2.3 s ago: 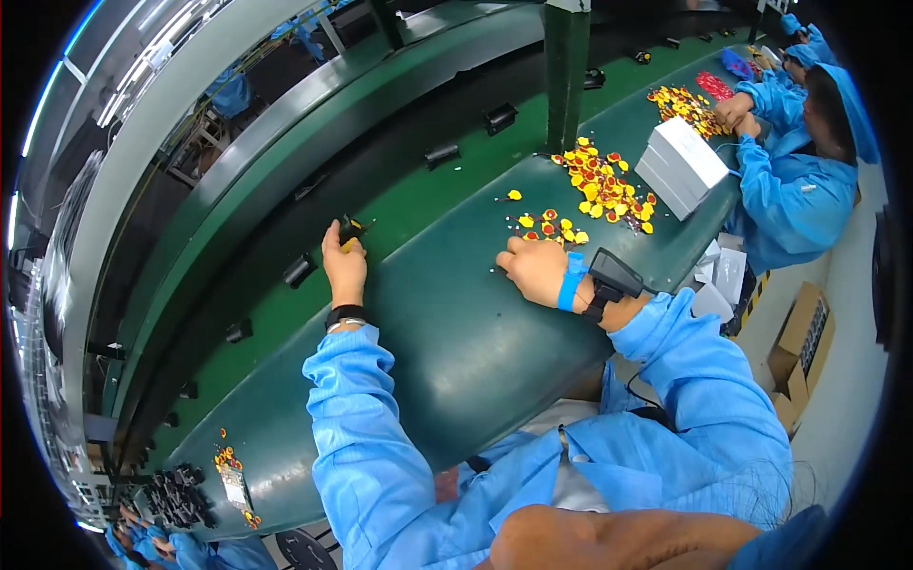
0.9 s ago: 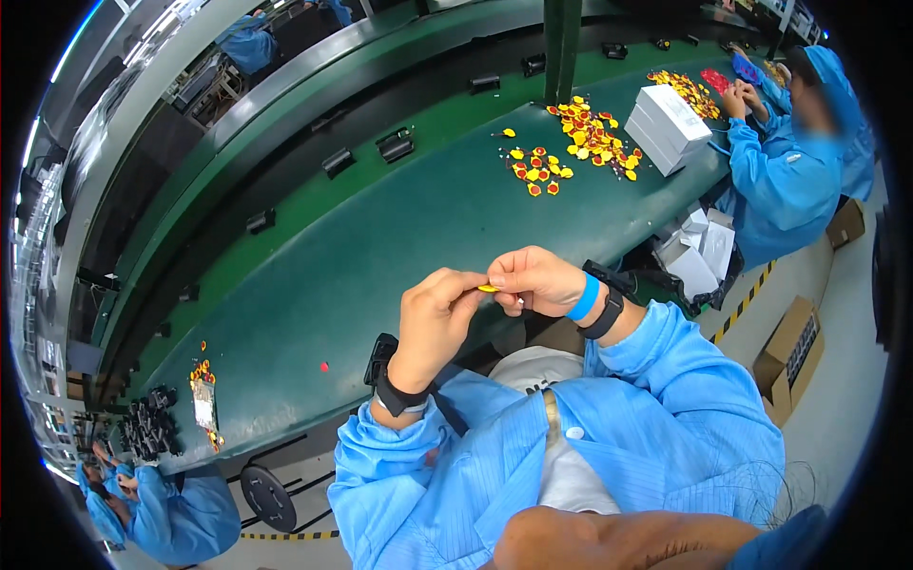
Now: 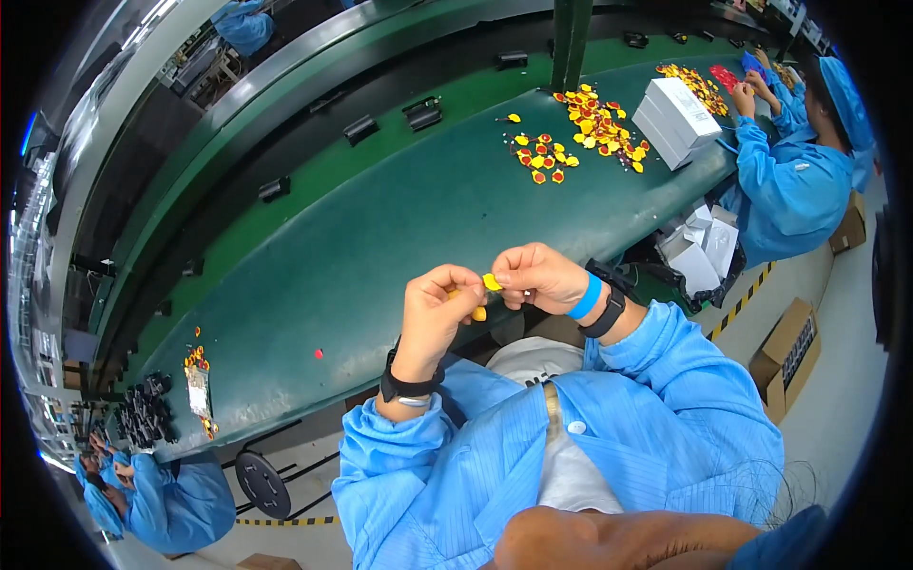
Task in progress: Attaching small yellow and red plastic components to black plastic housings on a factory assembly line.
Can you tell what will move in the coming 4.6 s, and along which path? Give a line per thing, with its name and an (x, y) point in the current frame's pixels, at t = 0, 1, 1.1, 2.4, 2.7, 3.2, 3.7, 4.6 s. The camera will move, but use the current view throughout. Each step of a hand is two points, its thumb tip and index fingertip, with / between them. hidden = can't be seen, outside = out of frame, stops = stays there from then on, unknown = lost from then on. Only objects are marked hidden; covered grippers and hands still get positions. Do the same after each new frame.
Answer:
yellow hexagonal component: (492, 282) (507, 259) (507, 259) (523, 239) stops
left hand: (480, 285)/(482, 285) (406, 409)/(401, 416) (403, 407)/(399, 415) (298, 378)/(301, 368) (322, 361)/(313, 354) (319, 356)/(317, 355) (378, 418)/(374, 421) (330, 431)/(326, 427)
right hand: (501, 275)/(501, 284) (513, 254)/(518, 262) (513, 254)/(519, 262) (532, 235)/(534, 241) (531, 233)/(533, 237) stops

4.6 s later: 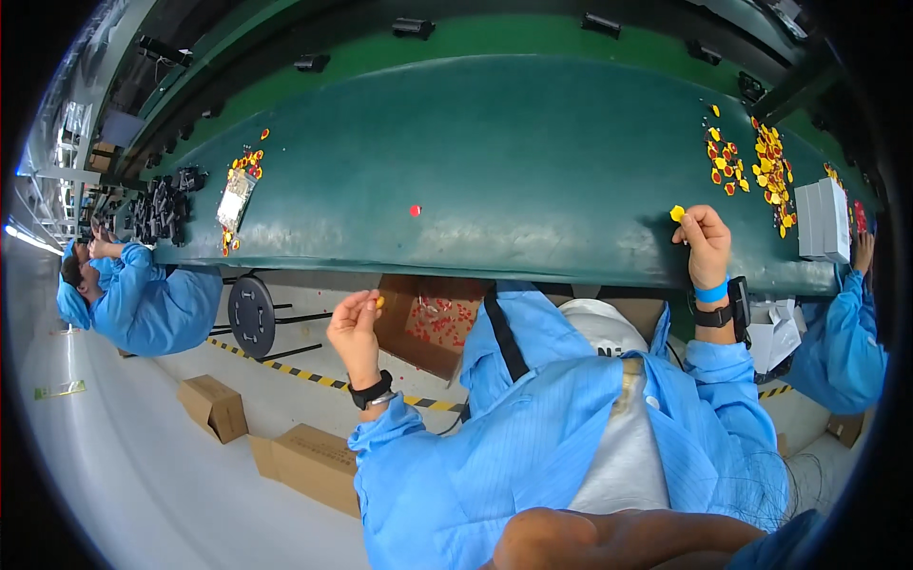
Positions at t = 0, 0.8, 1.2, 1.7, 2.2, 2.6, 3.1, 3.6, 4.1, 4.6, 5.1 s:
yellow hexagonal component: (678, 214) (674, 221) (673, 220) (672, 220) (673, 219) (674, 220) (676, 218) (674, 212) (664, 215) (660, 219) (663, 227)
left hand: (372, 301)/(370, 294) (410, 215)/(411, 206) (405, 220)/(404, 215) (415, 214)/(414, 207) (409, 214)/(409, 208) (386, 307)/(384, 307) (427, 321)/(413, 327) (429, 326)/(424, 328) (411, 322)/(406, 317) (283, 277)/(275, 273) (423, 30)/(424, 43)
right hand: (686, 217)/(684, 221) (683, 222)/(681, 226) (683, 223)/(682, 227) (683, 222)/(681, 226) (682, 223)/(681, 227) (682, 223)/(680, 227) (684, 221)/(683, 225) (684, 215)/(682, 218) (673, 218)/(671, 222) (669, 225)/(666, 227) (672, 230)/(673, 235)

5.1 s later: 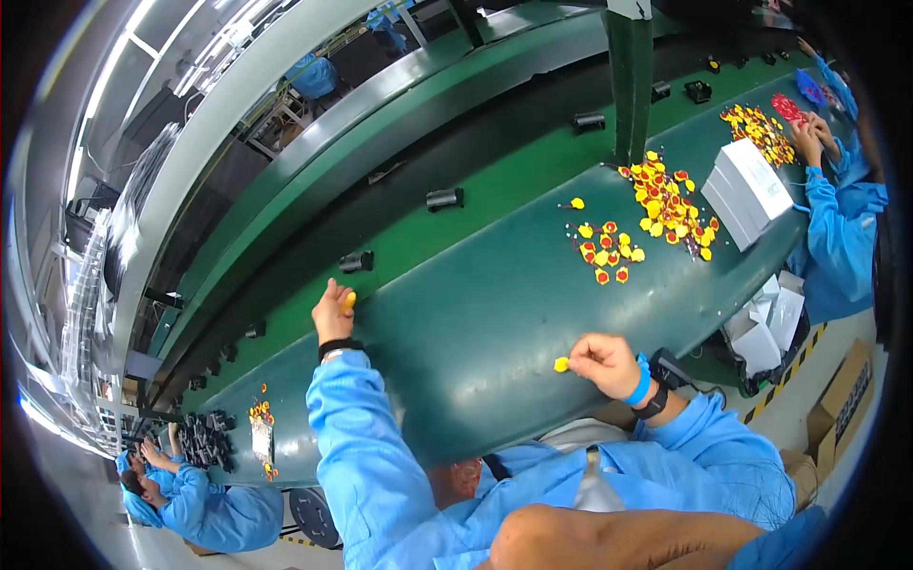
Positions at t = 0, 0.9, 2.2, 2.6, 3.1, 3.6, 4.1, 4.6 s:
black plastic housing: (355, 262) (473, 369) (497, 412) (495, 418) (492, 410) (460, 365) (409, 224) (450, 263)
yellow hexagonal component: (561, 365) (558, 362) (522, 408) (526, 416) (521, 408) (465, 355) hidden hidden
yellow hexagonal component: (578, 204) (578, 204) (578, 204) (578, 204) (578, 204) (578, 204) (578, 204) (551, 259)
left hand: (330, 280)/(339, 285) (469, 380)/(468, 376) (517, 421)/(511, 422) (524, 424)/(516, 424) (520, 413)/(513, 414) (461, 358)/(456, 361) (406, 242)/(395, 222) (478, 316)/(481, 306)
right hand: (570, 363)/(575, 364) (565, 360)/(568, 364) (530, 406)/(539, 408) (527, 415)/(528, 406) (524, 407)/(530, 403) (559, 334)/(553, 322) (581, 213)/(578, 200) (560, 248)/(562, 252)

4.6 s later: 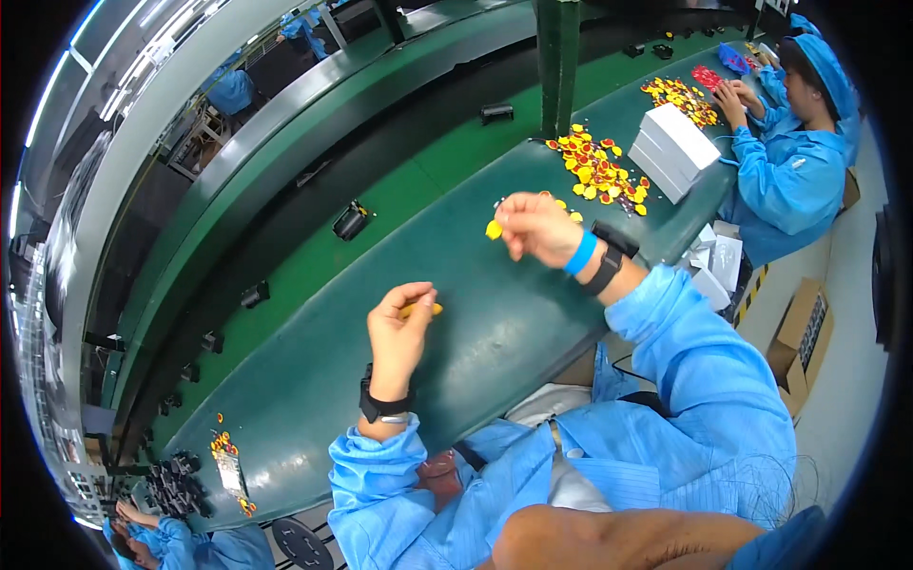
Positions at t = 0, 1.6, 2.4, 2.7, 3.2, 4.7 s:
yellow hexagonal component: (494, 229) (499, 368) (500, 348) (504, 345) (510, 327) (522, 323)
left hand: (429, 296)/(430, 287) (497, 379)/(495, 373) (411, 486)/(411, 487) (428, 487)/(424, 488) (432, 482)/(430, 483) (281, 330)/(297, 334)
right hand: (501, 218)/(503, 222) (512, 361)/(515, 367) (515, 339)/(516, 346) (518, 338)/(519, 344) (525, 324)/(524, 329) (536, 325)/(537, 327)

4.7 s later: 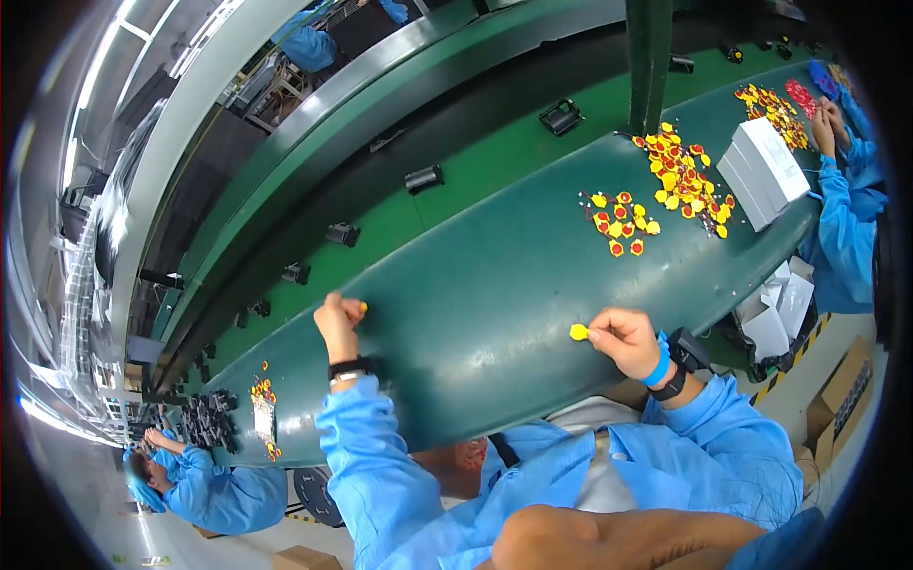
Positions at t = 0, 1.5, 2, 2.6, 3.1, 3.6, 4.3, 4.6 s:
black plastic housing: (341, 234) (543, 363) (541, 368) (542, 370) (544, 371) stops
yellow hexagonal component: (578, 332) (554, 371) (550, 373) (549, 373) (551, 371) (553, 370) (555, 383) (550, 385)
left hand: (337, 293)/(352, 299) (541, 379)/(541, 377) (546, 385)/(537, 383) (547, 386)/(537, 382) (549, 384)/(539, 381) (551, 382)/(542, 381) stops
right hand: (592, 336)/(592, 338) (570, 368)/(567, 374) (564, 370)/(565, 377) (565, 370)/(565, 376) (566, 367)/(566, 375) (564, 372)/(570, 377) (561, 385)/(570, 379) (556, 384)/(568, 382)

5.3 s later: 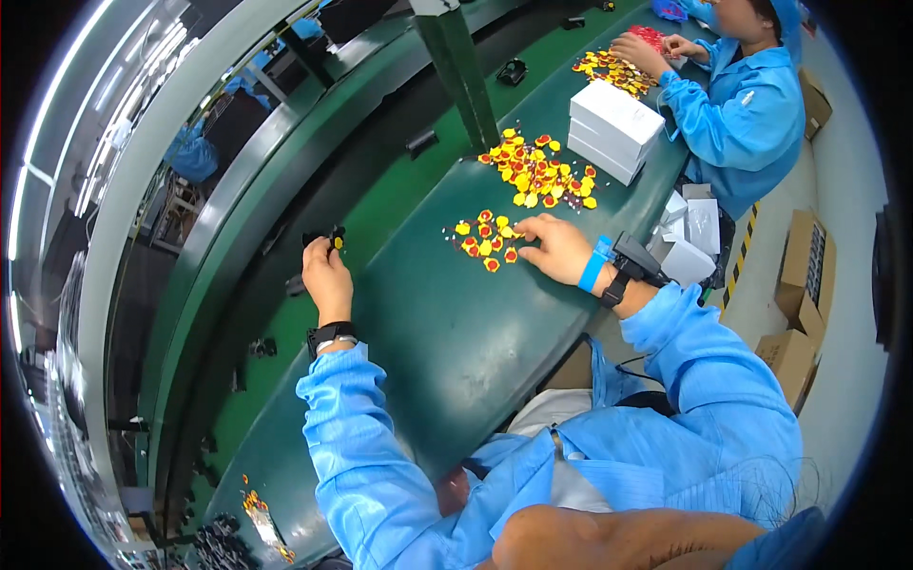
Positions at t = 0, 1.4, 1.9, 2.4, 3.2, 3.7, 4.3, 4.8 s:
black plastic housing: (324, 242) (362, 279) stops
black plastic housing: (262, 346) (262, 346) (262, 346) (262, 346) (262, 346) (262, 346) (325, 258) (355, 291)
yellow hexagonal component: hidden (493, 396) (488, 396) (489, 388) (489, 344) (485, 319) (484, 344) (486, 334)
left hand: (334, 252)/(329, 242) (487, 406)/(484, 390) (484, 408)/(483, 401) (444, 465)/(443, 467) (458, 479)/(448, 480) (347, 503)/(353, 501) (306, 254)/(312, 262) (341, 304)/(340, 298)
right hand: (526, 248)/(521, 227) (509, 388)/(503, 387) (498, 388)/(503, 395) (500, 384)/(504, 388) (498, 339)/(504, 347) (494, 317)/(498, 321) (497, 343)/(498, 345) (497, 334)/(498, 338)

